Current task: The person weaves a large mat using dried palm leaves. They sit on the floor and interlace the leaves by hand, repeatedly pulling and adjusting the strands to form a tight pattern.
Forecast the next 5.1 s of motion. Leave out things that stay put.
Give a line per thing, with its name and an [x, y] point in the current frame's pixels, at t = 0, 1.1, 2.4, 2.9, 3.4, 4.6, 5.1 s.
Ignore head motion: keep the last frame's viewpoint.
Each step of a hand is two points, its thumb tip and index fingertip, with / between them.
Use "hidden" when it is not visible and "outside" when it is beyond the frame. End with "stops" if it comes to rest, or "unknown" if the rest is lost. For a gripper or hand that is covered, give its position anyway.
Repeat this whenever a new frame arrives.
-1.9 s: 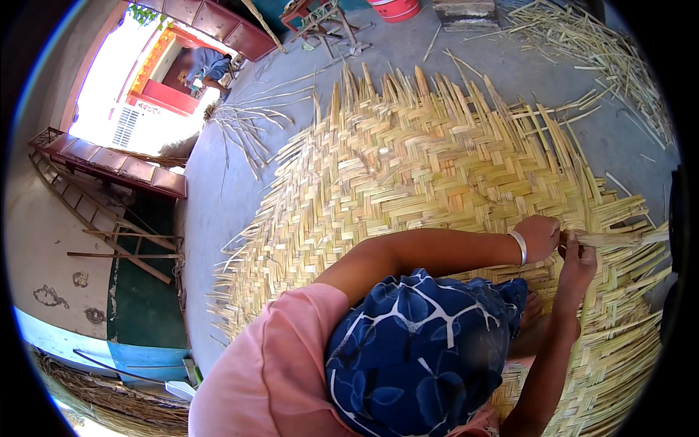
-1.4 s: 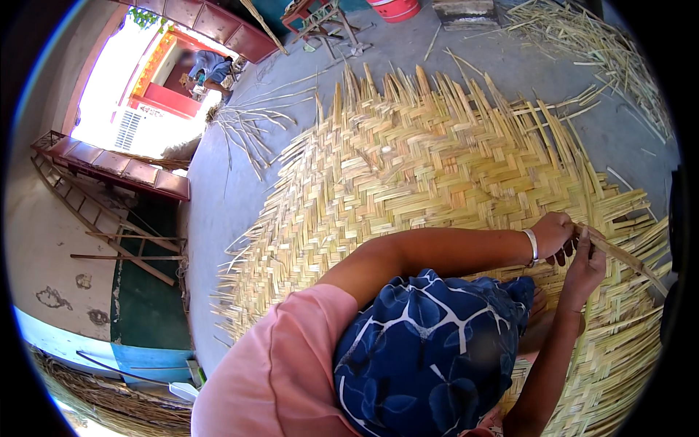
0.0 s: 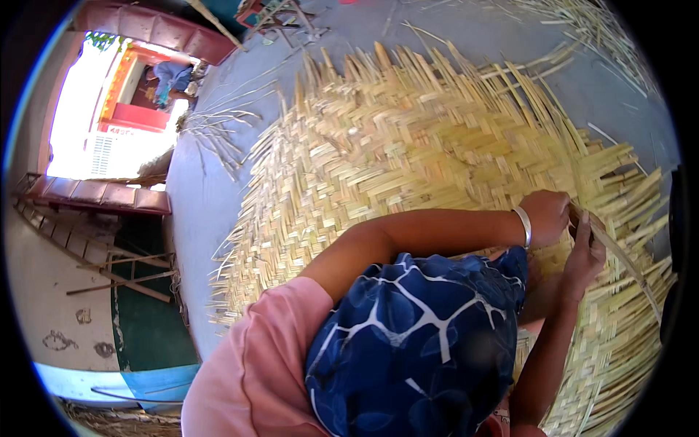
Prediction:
tan dried leaf strip: [615, 249] [626, 301] [617, 308] [618, 317] [615, 293] [620, 277] hidden
left hand: [565, 208]/[557, 209] [590, 285]/[589, 274] [590, 289]/[591, 286] [585, 291]/[586, 289] [588, 291]/[590, 285] [607, 282]/[608, 268] [612, 281]/[611, 265]
right hand: [586, 215]/[582, 207] [599, 291]/[595, 297] [596, 295]/[594, 294] [597, 297]/[595, 295] [594, 294]/[592, 299] [600, 293]/[597, 291] [591, 393]/[591, 388]

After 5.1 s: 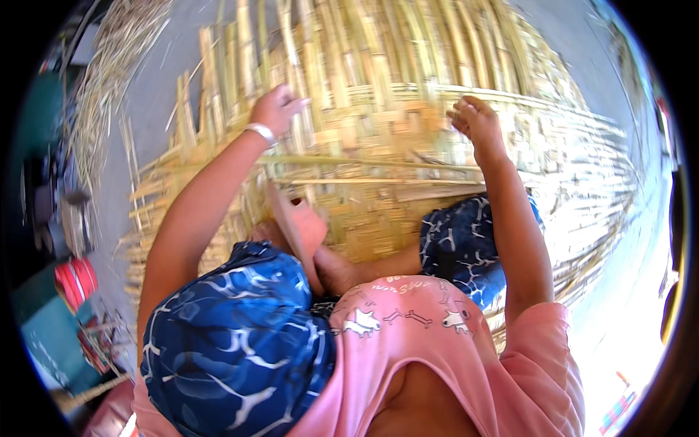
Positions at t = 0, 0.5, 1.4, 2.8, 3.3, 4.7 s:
pale yellow weaving strand: [459, 92] [498, 94] [517, 94] [434, 24] [476, 42] [529, 103]
left hand: [307, 100]/[291, 103] [424, 88]/[426, 70] [466, 97]/[454, 91] [449, 72]/[439, 80] [455, 86]/[444, 79] [497, 103]/[481, 94]
right hand: [460, 102]/[456, 100] [515, 84]/[508, 84] [546, 91]/[536, 86] [452, 60]/[455, 60] [480, 58]/[470, 56] [540, 104]/[537, 97]

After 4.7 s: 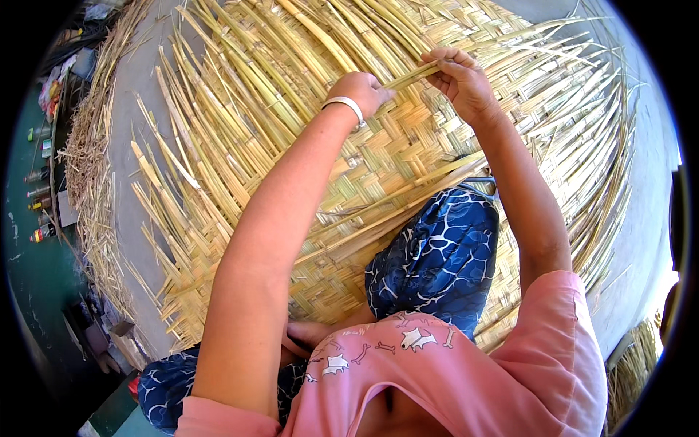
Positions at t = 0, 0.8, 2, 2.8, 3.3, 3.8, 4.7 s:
pale yellow weaving strand: [428, 69] [286, 40] [435, 65] [440, 23] [383, 11] [370, 19] [404, 22]
left hand: [393, 96]/[376, 95] [357, 80]/[358, 97] [372, 90]/[371, 86] [420, 65]/[406, 73] [407, 63]/[405, 76] [404, 63]/[406, 72] [413, 72]/[404, 66]
right hand: [439, 61]/[431, 55] [358, 70]/[365, 61] [436, 60]/[434, 56] [458, 33]/[451, 30] [396, 38]/[392, 31] [387, 39]/[394, 39] [405, 30]/[394, 36]

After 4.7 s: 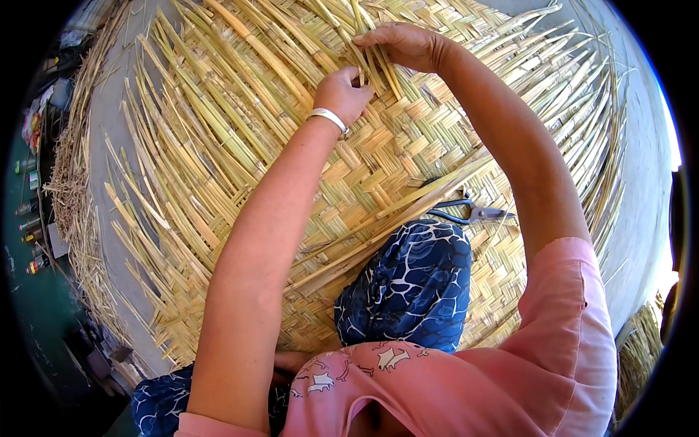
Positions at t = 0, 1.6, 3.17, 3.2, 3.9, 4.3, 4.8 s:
pale yellow weaving strand: [358, 31] [420, 61] hidden hidden hidden hidden hidden
long greenish-yellow leaf strip: hidden hidden [360, 177] [342, 180] [296, 217] [276, 215] [348, 180]
left hand: [373, 86]/[364, 80] [375, 122]/[367, 102] [279, 281]/[275, 282] [269, 282]/[266, 283] [185, 288]/[174, 294] [281, 308]/[272, 296] [307, 269]/[305, 255]
right hand: [358, 41]/[347, 49] [419, 71]/[412, 57] [566, 182]/[547, 159] [573, 178]/[560, 160] [580, 135]/[573, 131] [546, 106]/[536, 106] [503, 200]/[497, 192]

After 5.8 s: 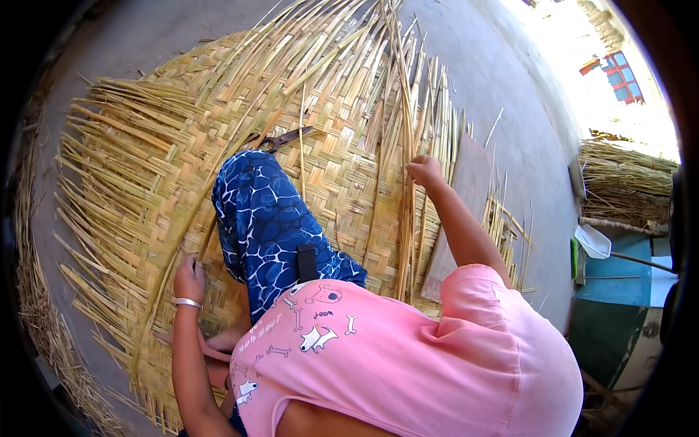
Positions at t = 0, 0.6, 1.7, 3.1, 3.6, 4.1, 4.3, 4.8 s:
long straw-colored leaf strip: [410, 158] [404, 153] [414, 159] [95, 391] [122, 307] [158, 300] [166, 292] [164, 287]
right hand: [409, 166]/[409, 165] [401, 164]/[410, 163] [412, 156]/[412, 157] [200, 294]/[191, 282] [166, 209]/[162, 201] [191, 212]/[177, 204] [192, 197]/[190, 202] [182, 208]/[179, 212]

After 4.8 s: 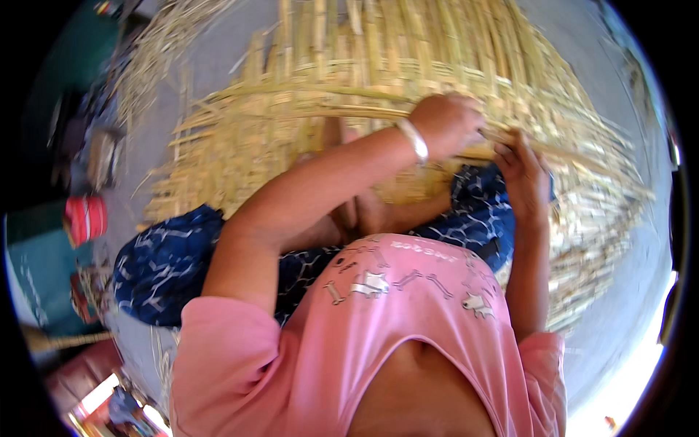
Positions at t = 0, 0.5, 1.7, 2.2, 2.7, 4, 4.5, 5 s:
long straw-colored leaf strip: [421, 118] [488, 135] [502, 143] [502, 157] [496, 140] [499, 131] [500, 142] outside
left hand: [478, 136]/[472, 131] [497, 135]/[485, 143] [493, 131]/[490, 125] [513, 152]/[501, 169] [470, 138]/[457, 130] [483, 133]/[465, 131] [452, 136]/[461, 132] [467, 51]/[461, 47]
right hand: [525, 140]/[512, 132] [525, 144]/[518, 136] [517, 150]/[513, 142] [533, 161]/[528, 153] [569, 153]/[566, 154] [592, 171]/[592, 171] [590, 97]/[589, 98] [508, 51]/[508, 50]

